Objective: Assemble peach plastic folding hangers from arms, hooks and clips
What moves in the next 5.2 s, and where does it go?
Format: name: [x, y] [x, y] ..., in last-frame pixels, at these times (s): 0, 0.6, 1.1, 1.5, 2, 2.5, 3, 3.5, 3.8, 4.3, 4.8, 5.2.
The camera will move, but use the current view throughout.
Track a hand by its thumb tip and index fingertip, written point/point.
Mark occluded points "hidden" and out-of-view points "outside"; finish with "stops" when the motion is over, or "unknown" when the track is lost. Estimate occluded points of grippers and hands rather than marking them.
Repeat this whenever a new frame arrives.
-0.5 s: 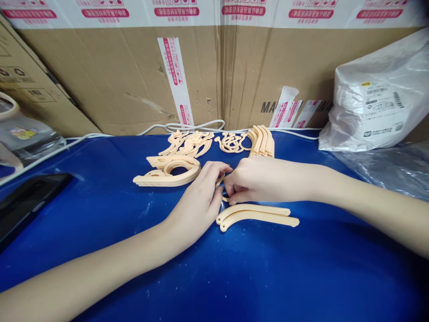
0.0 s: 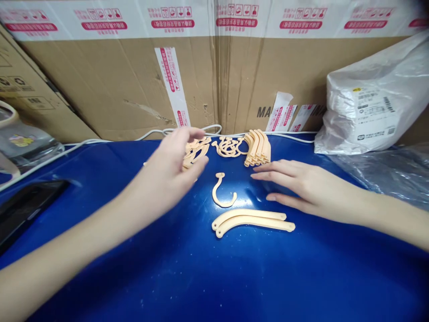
peach plastic hanger clip: hidden hidden hidden [177, 151] [234, 155] [264, 188] [260, 182] [260, 184] stops
left hand: [208, 156]/[207, 138] [192, 153]/[173, 155] [187, 158]/[177, 157] [191, 150]/[178, 151] [232, 168]/[220, 167] [262, 195]/[254, 198] [227, 154]/[216, 159] [204, 159]/[194, 158] stops
right hand: [270, 195]/[253, 180] [274, 200]/[256, 189] [277, 201]/[259, 190] [279, 202]/[260, 191] [279, 198]/[265, 175] [285, 194]/[273, 184] [288, 187]/[280, 184] [288, 187]/[280, 184] [287, 186]/[279, 183] [285, 186]/[277, 185] stops

